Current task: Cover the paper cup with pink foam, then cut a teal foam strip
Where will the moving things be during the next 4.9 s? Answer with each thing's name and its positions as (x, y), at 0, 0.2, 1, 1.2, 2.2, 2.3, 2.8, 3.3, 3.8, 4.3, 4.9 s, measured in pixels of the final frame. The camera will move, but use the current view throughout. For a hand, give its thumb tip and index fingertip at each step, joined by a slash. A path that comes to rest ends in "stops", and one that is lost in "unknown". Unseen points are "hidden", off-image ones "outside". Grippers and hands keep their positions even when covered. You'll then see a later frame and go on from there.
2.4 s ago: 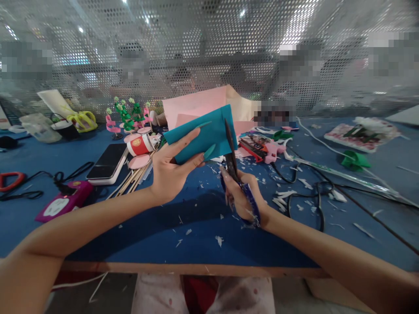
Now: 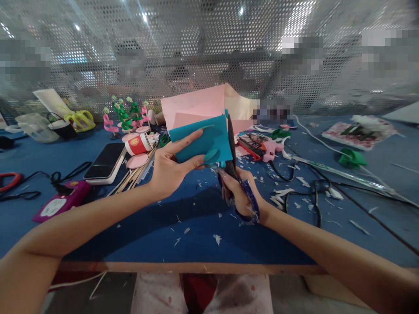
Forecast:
teal foam sheet: (202, 140) (202, 141) (194, 132) (195, 133) (200, 136) (200, 136) (200, 136) (199, 137) (203, 144) stops
blue-handled scissors: (233, 169) (233, 170) (231, 160) (229, 162) (231, 166) (231, 166) (231, 166) (230, 164) (232, 168) stops
left hand: (207, 158)/(203, 130) (209, 159)/(203, 131) (199, 152)/(191, 121) (201, 151)/(192, 119) (205, 157)/(196, 122) (206, 158)/(197, 122) (206, 157)/(197, 122) (206, 156)/(194, 122) (209, 163)/(199, 128) stops

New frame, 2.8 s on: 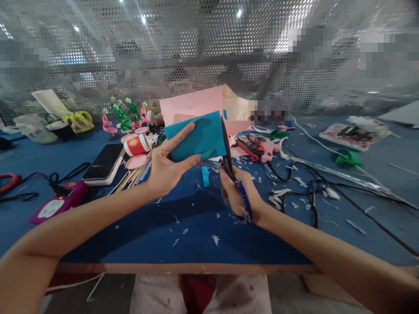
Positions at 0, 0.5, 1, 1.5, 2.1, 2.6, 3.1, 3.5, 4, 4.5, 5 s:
teal foam sheet: (198, 137) (197, 138) (201, 145) (200, 145) (200, 145) (200, 146) (188, 126) (188, 125) (192, 131) stops
left hand: (204, 158)/(195, 123) (204, 157)/(192, 123) (207, 164)/(197, 129) (208, 164)/(197, 130) (207, 164)/(196, 131) (207, 164)/(195, 131) (193, 146)/(179, 110) (196, 147)/(180, 108) (202, 153)/(189, 114) stops
right hand: (217, 168)/(220, 182) (217, 166)/(220, 178) (216, 169)/(220, 180) (217, 166)/(221, 182) (217, 165)/(223, 183) (218, 165)/(226, 185) (218, 170)/(208, 173) (213, 174)/(207, 178) (217, 176)/(210, 184) (220, 173)/(216, 186) (220, 171)/(217, 186)

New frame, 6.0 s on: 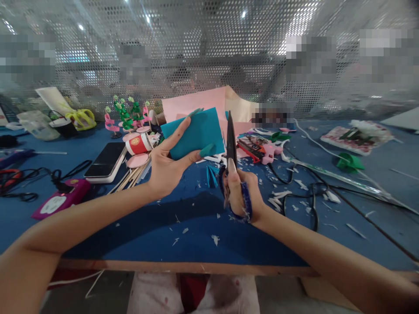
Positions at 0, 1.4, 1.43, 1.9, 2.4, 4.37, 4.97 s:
teal foam sheet: (196, 135) (196, 136) (196, 136) (197, 136) (211, 148) (190, 132) (193, 122)
blue-handled scissors: (232, 161) (228, 163) (227, 163) (228, 164) (263, 151) (238, 155) (223, 163)
left hand: (204, 154)/(192, 116) (205, 156)/(192, 117) (205, 156)/(192, 117) (205, 154)/(193, 116) (200, 155)/(209, 158) (191, 150)/(188, 131) (196, 146)/(193, 121)
right hand: (226, 170)/(229, 191) (222, 176)/(214, 190) (222, 176)/(214, 190) (217, 172)/(216, 188) (223, 157)/(232, 160) (219, 159)/(217, 165) (214, 167)/(217, 180)

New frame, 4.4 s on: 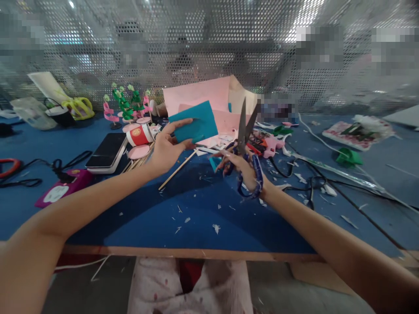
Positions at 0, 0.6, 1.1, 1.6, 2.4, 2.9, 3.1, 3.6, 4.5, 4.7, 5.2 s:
teal foam sheet: (194, 123) (199, 111) (202, 116) (202, 117) (202, 144) (208, 139) (206, 140) (202, 118) (206, 115) stops
blue-handled scissors: (242, 147) (227, 154) (228, 154) (229, 154) (249, 142) (253, 140) (252, 140) (238, 149) (230, 155) stops
left hand: (194, 141)/(192, 121) (201, 136)/(198, 111) (202, 139)/(199, 113) (202, 141)/(200, 113) (200, 140)/(207, 132) unknown
right hand: (223, 151)/(220, 157) (218, 159)/(220, 172) (218, 160)/(223, 171) (219, 159)/(226, 173) (225, 152)/(223, 150) (226, 147)/(228, 148) (225, 148)/(226, 149) (224, 155)/(220, 160) (217, 161)/(220, 169) stops

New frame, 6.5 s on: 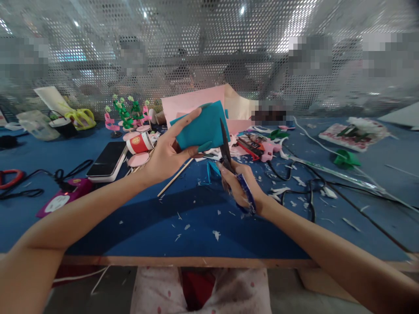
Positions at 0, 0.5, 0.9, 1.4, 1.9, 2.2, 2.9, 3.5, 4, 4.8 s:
teal foam sheet: (201, 126) (201, 127) (200, 127) (201, 128) (206, 136) (207, 136) (207, 136) (207, 136) (209, 145) (214, 152)
blue-handled scissors: (228, 160) (229, 160) (229, 160) (229, 161) (231, 164) (231, 165) (232, 165) (231, 163) (235, 169) (235, 175)
left hand: (201, 148)/(200, 106) (202, 148)/(200, 107) (202, 149)/(201, 108) (200, 149)/(199, 110) (208, 157)/(207, 118) (209, 157)/(209, 120) (210, 157)/(209, 121) (207, 155)/(202, 138) (210, 162)/(208, 146) (213, 167)/(212, 150)

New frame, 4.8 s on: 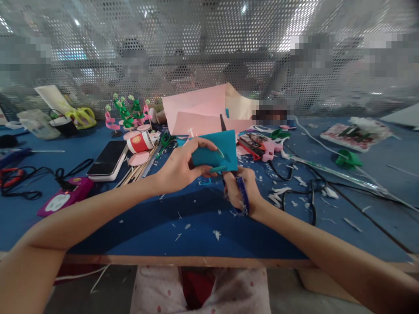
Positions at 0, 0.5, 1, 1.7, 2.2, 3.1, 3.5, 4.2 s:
teal foam sheet: (215, 151) (177, 144) (174, 153) stops
blue-handled scissors: (236, 174) (248, 150) (249, 151) (259, 167) stops
folded teal foam strip: hidden (221, 169) (221, 169) (219, 176) (218, 176) (241, 130) (228, 140) (211, 89)
thin teal foam strip: hidden (210, 172) (210, 172) hidden hidden (210, 185) (212, 180) (208, 176)
left hand: (214, 166)/(212, 149) (186, 152)/(174, 132) (200, 174)/(209, 157) (202, 178)/(209, 158) (205, 182)/(210, 160) (205, 185)/(215, 170) (205, 186)/(216, 167) (200, 176)/(207, 172)
right hand: (222, 167)/(226, 182) (245, 157)/(252, 160) (243, 152)/(245, 154) (219, 164)/(213, 163) (217, 179)/(208, 166) (243, 146)/(243, 143) (238, 150)/(239, 145) (242, 73)/(241, 59)

